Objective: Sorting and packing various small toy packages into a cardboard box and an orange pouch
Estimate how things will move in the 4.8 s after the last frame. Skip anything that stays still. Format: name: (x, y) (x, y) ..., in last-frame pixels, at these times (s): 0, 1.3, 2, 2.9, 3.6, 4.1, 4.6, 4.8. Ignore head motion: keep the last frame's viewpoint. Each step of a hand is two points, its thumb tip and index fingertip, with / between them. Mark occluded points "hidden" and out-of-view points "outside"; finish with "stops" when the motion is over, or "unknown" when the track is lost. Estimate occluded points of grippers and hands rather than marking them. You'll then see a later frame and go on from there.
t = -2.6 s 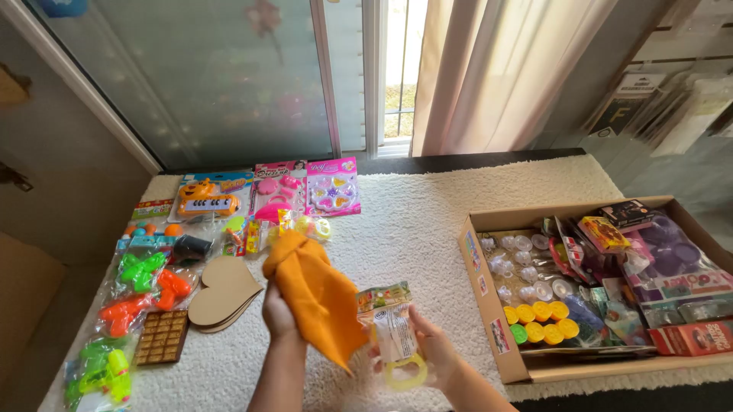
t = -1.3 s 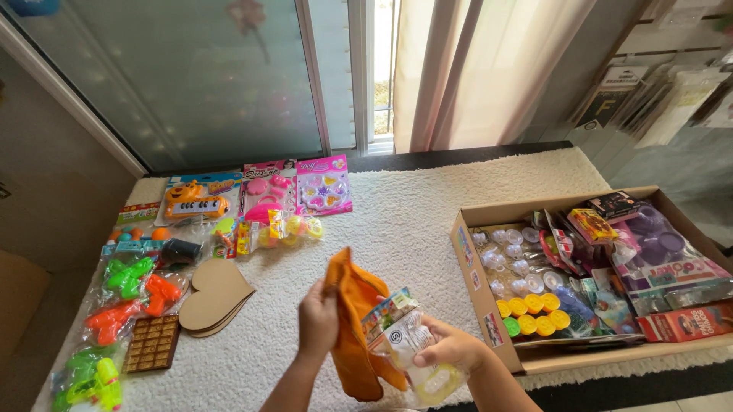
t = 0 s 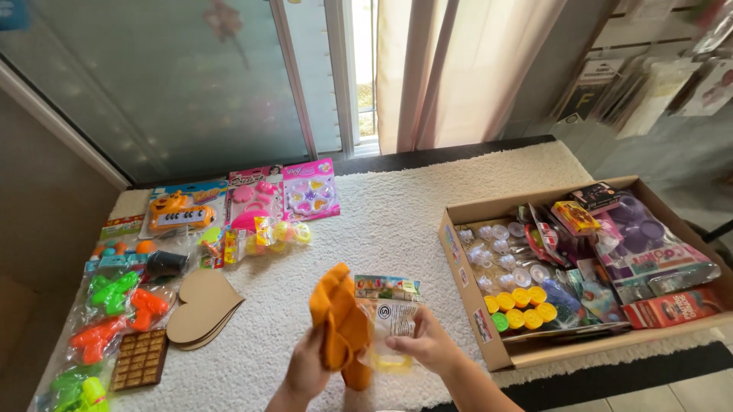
orange cloth: (340, 320) (363, 329) (345, 319) (381, 310) (383, 323) (380, 345) (369, 350) (374, 352)
bagged yellow baby rattle: (387, 324) (388, 293) (406, 294) (405, 275) (414, 271) (401, 298) (393, 305) (396, 306)
left hand: (322, 322)/(338, 320) (367, 322)/(350, 320) (362, 370)/(358, 352) (403, 339)/(390, 302) (403, 359)/(401, 335) (391, 327)/(391, 310) (360, 318)/(354, 344) (379, 336)/(374, 330)
right hand: (390, 341)/(398, 313) (392, 294)/(394, 294) (417, 276)/(383, 273) (411, 281)/(392, 267) (432, 255)/(393, 255) (402, 293)/(394, 270) (404, 284)/(399, 280) (407, 282)/(401, 282)

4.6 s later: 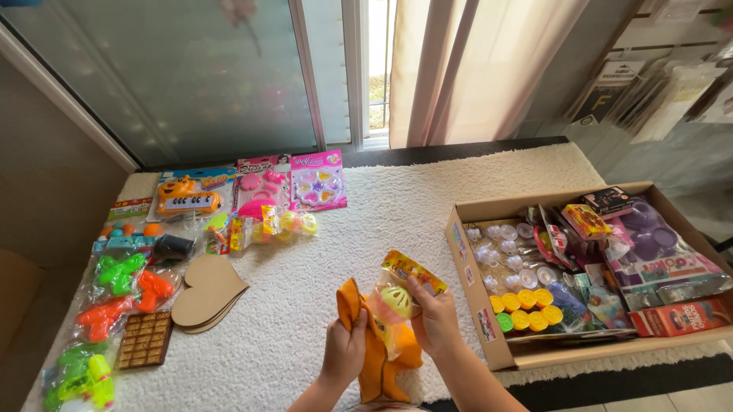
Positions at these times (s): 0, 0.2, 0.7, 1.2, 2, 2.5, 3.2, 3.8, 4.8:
orange cloth: (372, 343) (377, 346) (333, 316) (393, 320) (337, 319) (388, 320) (362, 325) (377, 347) (331, 336)
bagged yellow baby rattle: (399, 300) (401, 301) (400, 314) (401, 359) (397, 346) (395, 366) (394, 321) (410, 308) (382, 301)
left hand: (364, 312)/(358, 337) (383, 331)/(378, 324) (303, 297)/(312, 302) (379, 341)/(402, 290) (307, 278)/(317, 274) (382, 329)/(372, 313) (363, 320)/(383, 302) (400, 346)/(404, 326) (328, 333)/(330, 319)
right hand: (411, 280)/(406, 275) (413, 277)/(407, 277) (410, 285)/(412, 284) (391, 307)/(385, 310) (411, 298)/(398, 309) (400, 302)/(385, 309) (415, 280)/(402, 287) (441, 274)/(431, 280) (385, 301)/(387, 280)

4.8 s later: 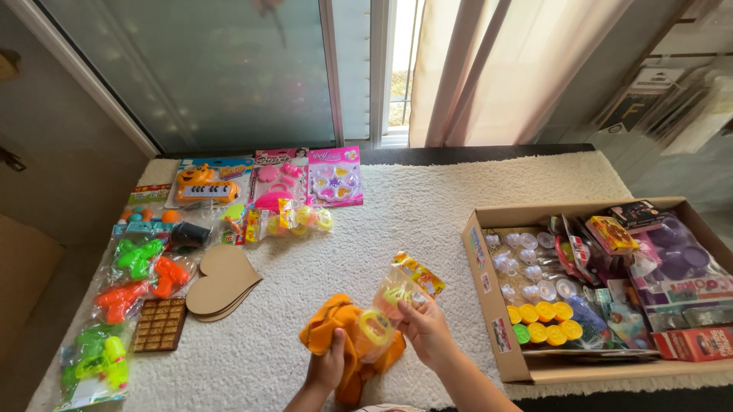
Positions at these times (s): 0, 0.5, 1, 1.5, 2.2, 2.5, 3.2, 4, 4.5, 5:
orange cloth: (341, 334) (326, 359) (326, 360) (319, 350) (300, 365) stops
bagged yellow baby rattle: (395, 303) (398, 251) (368, 224) (384, 270) (377, 321) (393, 357) (396, 373) (397, 388) (402, 409) (402, 411)
left hand: (338, 331)/(341, 316) (307, 365)/(299, 337) (310, 370)/(298, 343) (310, 349)/(289, 328) (369, 299)/(368, 289) (385, 308)/(383, 294) (381, 318)/(374, 325) (375, 341)/(372, 343) (377, 380)/(383, 377) (377, 388)/(378, 392)
right hand: (399, 303)/(401, 282) (387, 259)/(388, 249) (375, 222)/(365, 220) (392, 252)/(372, 259) (423, 299)/(414, 306) (403, 316)/(398, 300) (404, 322)/(411, 327) (410, 338)/(405, 322) (421, 369)/(414, 367) (435, 384)/(420, 386)

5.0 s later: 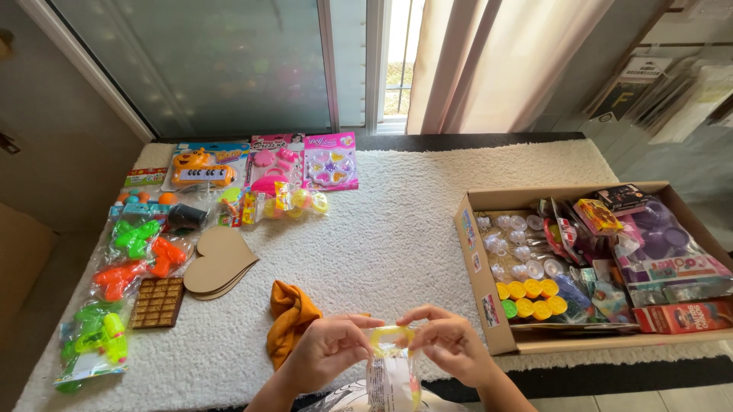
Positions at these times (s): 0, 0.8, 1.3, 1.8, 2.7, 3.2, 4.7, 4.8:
bagged yellow baby rattle: (392, 371) (394, 367) (390, 338) (385, 329) (377, 340) (379, 346) (383, 338) (382, 338)
left hand: (368, 352)/(369, 354) (387, 352)/(369, 330) (378, 307)/(367, 276) (374, 293)/(365, 275) (382, 326)/(362, 331) (377, 330)/(364, 332) (368, 319)/(360, 330) (370, 319)/(354, 329)
right hand: (423, 346)/(408, 349) (405, 356)/(399, 336) (412, 316)/(414, 298) (415, 309)/(414, 328) (398, 337)/(391, 311) (406, 336)/(403, 336) (413, 341)/(413, 341) (413, 342)/(412, 340)

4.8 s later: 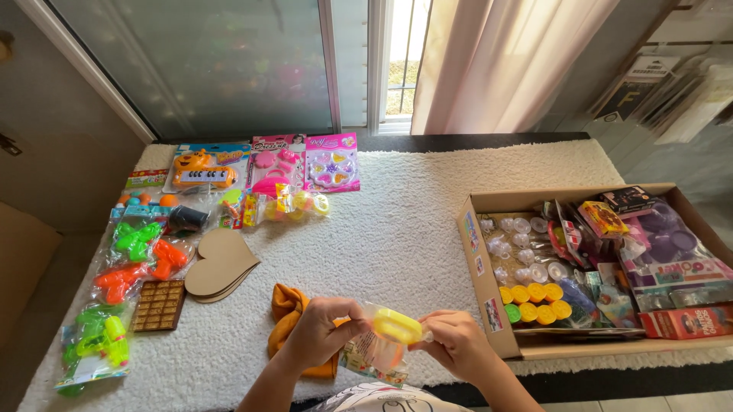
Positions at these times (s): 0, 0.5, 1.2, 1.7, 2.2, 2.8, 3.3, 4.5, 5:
orange cloth: (290, 326) (290, 326) (290, 326) (290, 326) (290, 326) (290, 326) (310, 337) (243, 362) (286, 348)
bagged yellow baby rattle: (384, 342) (384, 345) (381, 330) (321, 230) (324, 210) (322, 201) stops
left hand: (371, 323)/(356, 333) (337, 293)/(375, 320) (353, 314)/(362, 303) (306, 233)/(307, 234) (311, 210)/(310, 211) (274, 265)/(270, 262) (284, 329)/(288, 338) (241, 336)/(238, 333) unknown
right hand: (415, 346)/(414, 344) (420, 355)/(414, 354) (408, 322)/(400, 305) (410, 366)/(423, 310) (404, 382)/(421, 312) (410, 366)/(423, 313) (410, 360)/(424, 323) (549, 320)/(566, 315) (589, 237)/(621, 240)

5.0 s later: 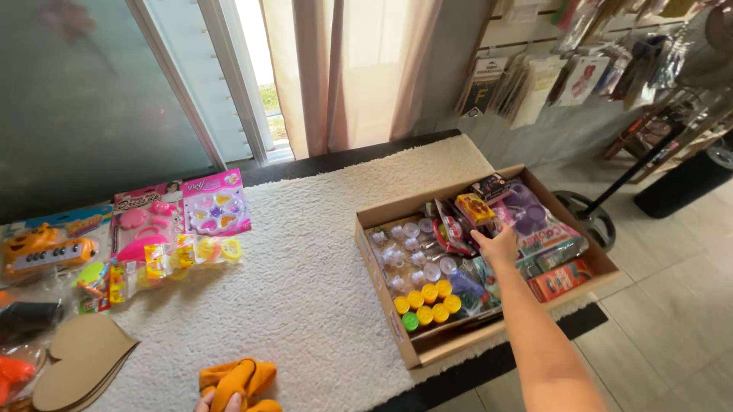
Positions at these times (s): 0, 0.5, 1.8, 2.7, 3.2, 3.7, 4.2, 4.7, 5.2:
orange cloth: outside outside (265, 358) (263, 358) (272, 359) (293, 405) (260, 401) (253, 358) (286, 359)
small yellow card box: (474, 208) (473, 215) hidden hidden hidden (253, 378) (252, 370) hidden hidden
right hand: (473, 229)/(500, 225) (466, 222)/(495, 218) (303, 317)/(281, 325) (294, 315)/(283, 331) (306, 300)/(293, 307) (280, 344)/(275, 326) (273, 369)/(266, 342) (293, 333)/(279, 345) (317, 313)/(293, 331)

